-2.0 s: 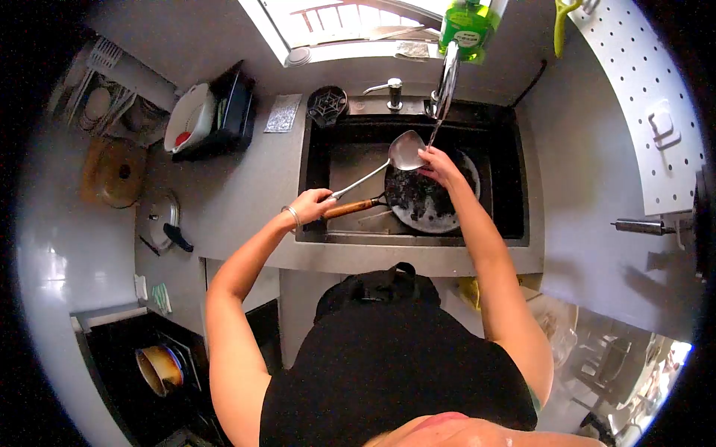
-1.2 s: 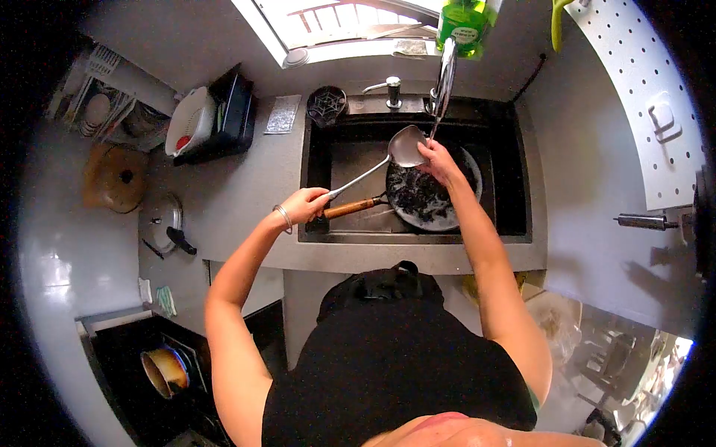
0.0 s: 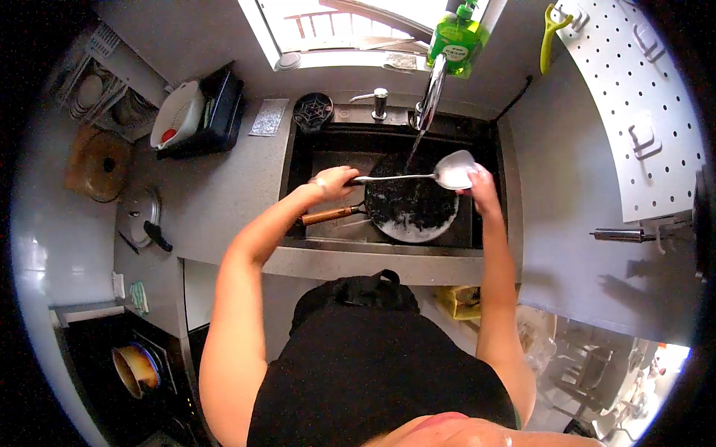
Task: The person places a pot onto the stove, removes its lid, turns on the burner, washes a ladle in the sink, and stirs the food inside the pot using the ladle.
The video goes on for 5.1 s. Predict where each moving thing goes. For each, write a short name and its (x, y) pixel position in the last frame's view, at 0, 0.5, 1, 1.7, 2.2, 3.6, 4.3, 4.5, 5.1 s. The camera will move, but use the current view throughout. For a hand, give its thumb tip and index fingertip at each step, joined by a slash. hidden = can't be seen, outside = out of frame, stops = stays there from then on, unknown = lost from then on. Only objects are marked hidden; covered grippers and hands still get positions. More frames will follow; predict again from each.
metal spatula ladle with red handle: (405, 177) (347, 185) (335, 195) (346, 207) (355, 195) (358, 192) (390, 165) (403, 157) (452, 173)
left hand: (352, 189)/(356, 178) (308, 211)/(302, 196) (312, 216)/(317, 229) (315, 229)/(309, 220) (325, 223)/(317, 212) (337, 210)/(343, 226) (385, 172)/(387, 162) (431, 170)/(440, 163) (425, 170)/(434, 164)
right hand: (469, 169)/(463, 163) (400, 148)/(395, 157) (403, 120)/(401, 128) (406, 124)/(406, 120) (409, 123)/(410, 126) (376, 150)/(377, 139) (450, 140)/(438, 141) (483, 158)/(474, 156) (521, 200)/(512, 195)

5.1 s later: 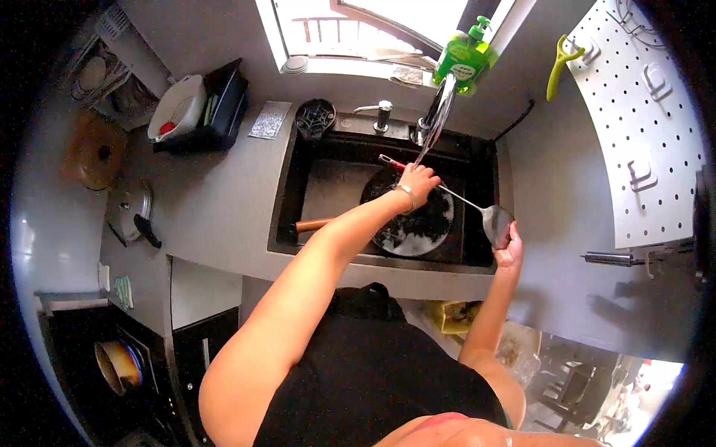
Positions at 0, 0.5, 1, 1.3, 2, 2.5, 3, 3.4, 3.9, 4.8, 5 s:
metal spatula ladle with red handle: (450, 191) (398, 190) (352, 203) (362, 215) (335, 186) (363, 181) (400, 175) (427, 181) (349, 179) (351, 214) (337, 207)
left hand: (424, 186)/(433, 181) (361, 195)/(367, 181) (326, 218)/(321, 229) (333, 224)/(333, 235) (305, 205)/(306, 192) (324, 191)/(328, 184) (421, 190)/(430, 175) (385, 177)/(386, 169) (304, 196)/(306, 185) (315, 228)/(312, 235) (302, 224)/(301, 219)
right hand: (515, 221)/(507, 216) (462, 196)/(458, 198) (405, 171)/(404, 169) (416, 183)/(412, 179) (415, 168)/(404, 174) (435, 176)/(431, 172) (472, 193)/(469, 187) (495, 211)/(493, 206) (418, 171)/(412, 165) (409, 187)/(407, 186) (407, 171)/(405, 170)

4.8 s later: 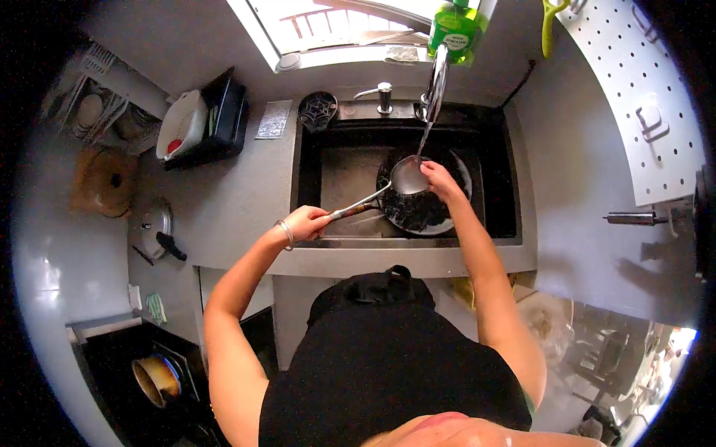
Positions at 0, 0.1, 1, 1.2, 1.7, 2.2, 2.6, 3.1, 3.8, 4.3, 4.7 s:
metal spatula ladle with red handle: (366, 200) (350, 194) (310, 179) (322, 190) (341, 162) (333, 185) (315, 199) (372, 153) (165, 355) (137, 386) (131, 379)
left hand: (331, 218)/(329, 226) (317, 216)/(316, 211) (291, 231)/(296, 227) (320, 223)/(329, 223) (383, 216)/(382, 196) (365, 194)/(373, 196) (343, 204)/(348, 209) (368, 230)/(355, 202) (253, 379)/(244, 372) (206, 414)/(203, 412) (176, 411)/(178, 405)
right hand: (421, 165)/(420, 164) (417, 150)/(415, 148) (430, 188)/(432, 182) (421, 199)/(422, 187) (392, 226)/(388, 224) (411, 235)/(403, 224) (411, 204)/(404, 190) (419, 216)/(414, 206) (200, 360)/(193, 352) (140, 370)/(133, 371) (127, 367)/(126, 371)

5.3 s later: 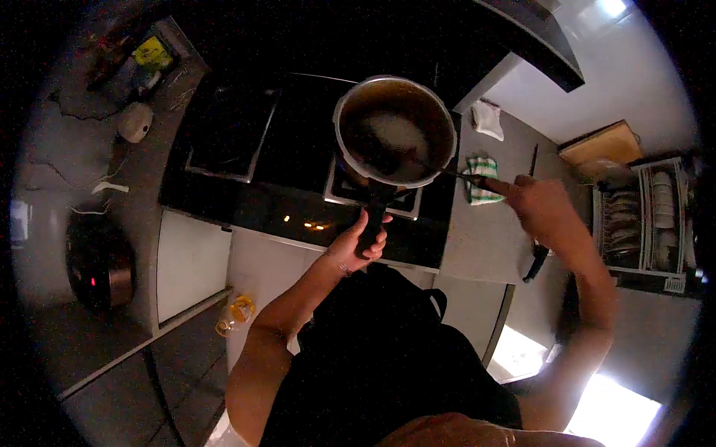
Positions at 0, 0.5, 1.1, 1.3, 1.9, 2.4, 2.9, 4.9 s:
metal spatula ladle with red handle: (453, 173) (432, 124) (456, 152) (451, 123) (468, 158) (457, 151) (439, 171) (449, 175)
left hand: (361, 210)/(389, 219) (362, 209)/(388, 220) (362, 209)/(389, 220) (361, 209)/(388, 220) (362, 209)/(390, 219) (367, 210)/(393, 224) (354, 206)/(376, 222) (499, 446)/(506, 440)
right hand: (515, 200)/(492, 178) (473, 147)/(450, 127) (505, 152)/(493, 160) (498, 143)/(485, 134) (536, 179)/(522, 166) (496, 175)/(486, 157) (491, 214)/(486, 194) (492, 434)/(495, 434)

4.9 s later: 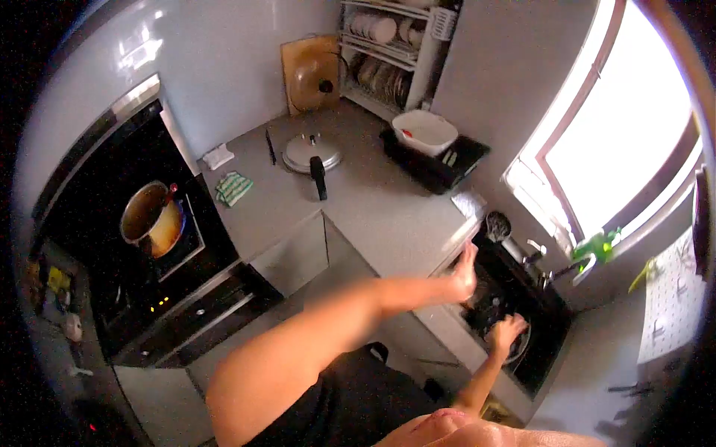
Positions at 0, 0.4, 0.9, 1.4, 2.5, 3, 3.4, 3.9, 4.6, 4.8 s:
metal spatula ladle with red handle: (166, 201) (166, 201) (166, 201) (161, 208) (148, 193) (143, 194) (129, 192) (131, 192) (143, 179) (136, 184)
left hand: (486, 316)/(495, 303) (308, 318)/(306, 308) (205, 342)/(201, 337) (147, 289)/(155, 288) (145, 269)/(150, 274) stops
right hand: (493, 318)/(498, 313) (439, 298)/(438, 296) (236, 231)/(238, 231) (163, 201)/(163, 187) (136, 178)/(138, 180) (128, 186)/(129, 190) (113, 190)/(116, 192) (110, 194)/(116, 187) (109, 163)/(124, 165) (109, 166)/(120, 171)

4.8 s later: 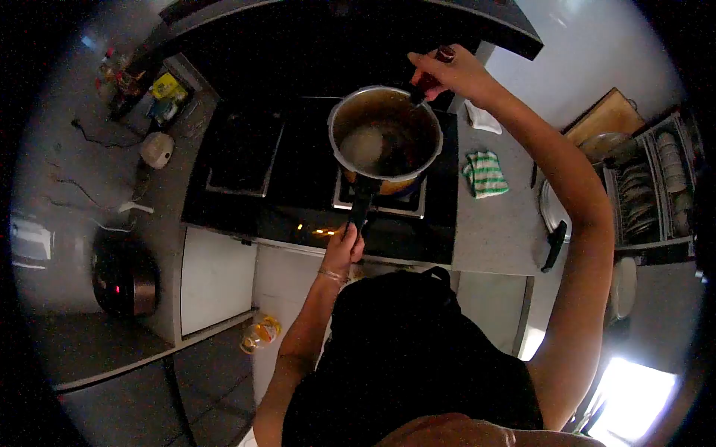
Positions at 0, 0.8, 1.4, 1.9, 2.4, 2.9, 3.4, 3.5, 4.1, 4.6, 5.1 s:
metal spatula ladle with red handle: (415, 103) (403, 152) (408, 142) (431, 118) (427, 130) (410, 105) (419, 104) (405, 101) (403, 116) (400, 151) (398, 158)
left hand: (352, 223)/(362, 232) (353, 224)/(364, 230) (354, 225)/(359, 234) (353, 223)/(359, 238) (353, 223)/(358, 236) (353, 225)/(365, 226) (354, 224)/(364, 226) (353, 224)/(364, 226) (350, 235)/(356, 232) (340, 264)/(347, 264) (355, 255)/(355, 253)
right hand: (413, 58)/(421, 79) (430, 161)/(418, 152) (427, 146)/(417, 141) (428, 69)/(435, 86) (437, 97)/(439, 104) (433, 57)/(428, 75) (410, 64)/(414, 77) (405, 58)/(407, 70) (403, 100)/(405, 106) (430, 150)/(425, 149) (428, 158)/(426, 156)

